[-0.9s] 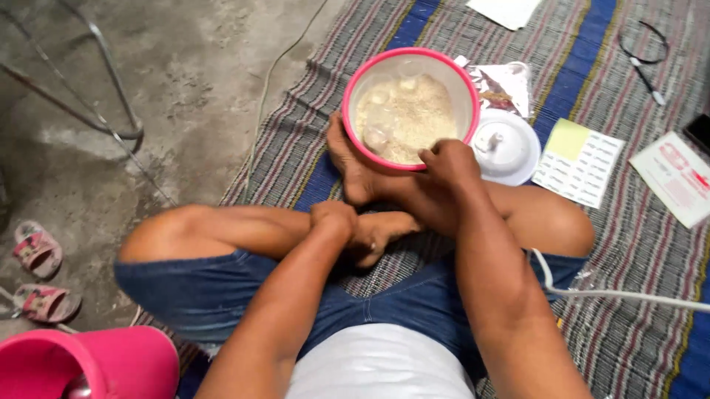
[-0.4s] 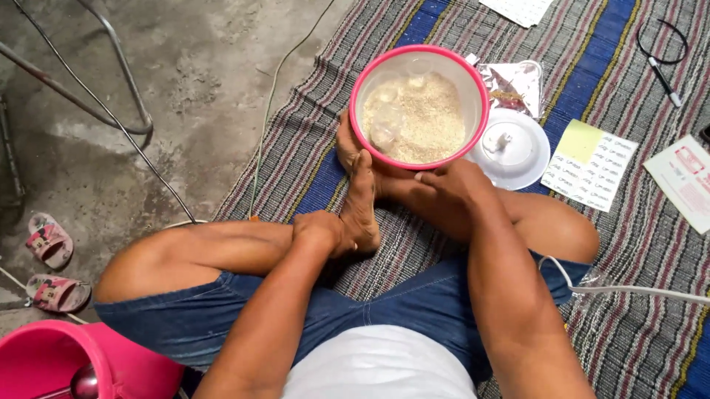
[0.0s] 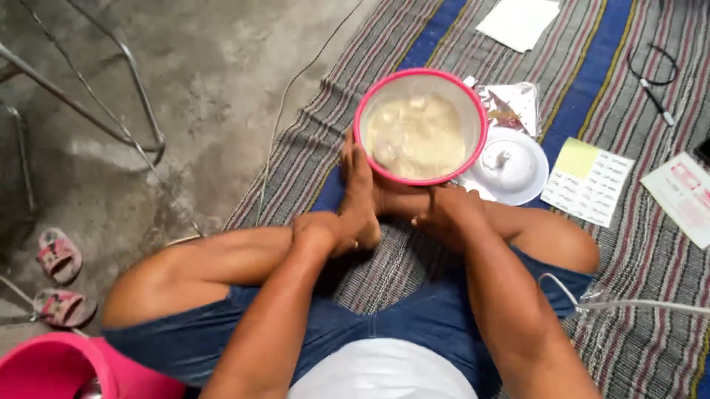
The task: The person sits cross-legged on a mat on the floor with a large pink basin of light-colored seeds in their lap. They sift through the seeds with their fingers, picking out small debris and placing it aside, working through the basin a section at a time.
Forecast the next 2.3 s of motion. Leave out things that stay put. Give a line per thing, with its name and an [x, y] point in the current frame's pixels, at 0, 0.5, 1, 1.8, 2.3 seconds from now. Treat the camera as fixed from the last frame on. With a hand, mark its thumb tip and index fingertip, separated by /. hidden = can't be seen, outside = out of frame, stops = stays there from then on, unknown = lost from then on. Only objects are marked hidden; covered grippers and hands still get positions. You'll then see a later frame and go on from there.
left hand: [337, 220]/[330, 231] [334, 207]/[302, 187] [371, 195]/[365, 181] [399, 235]/[406, 197] [394, 277]/[389, 240]
right hand: [418, 219]/[430, 193] [419, 209]/[433, 180] [417, 192]/[420, 193] [427, 204]/[431, 206] [417, 250]/[418, 241]

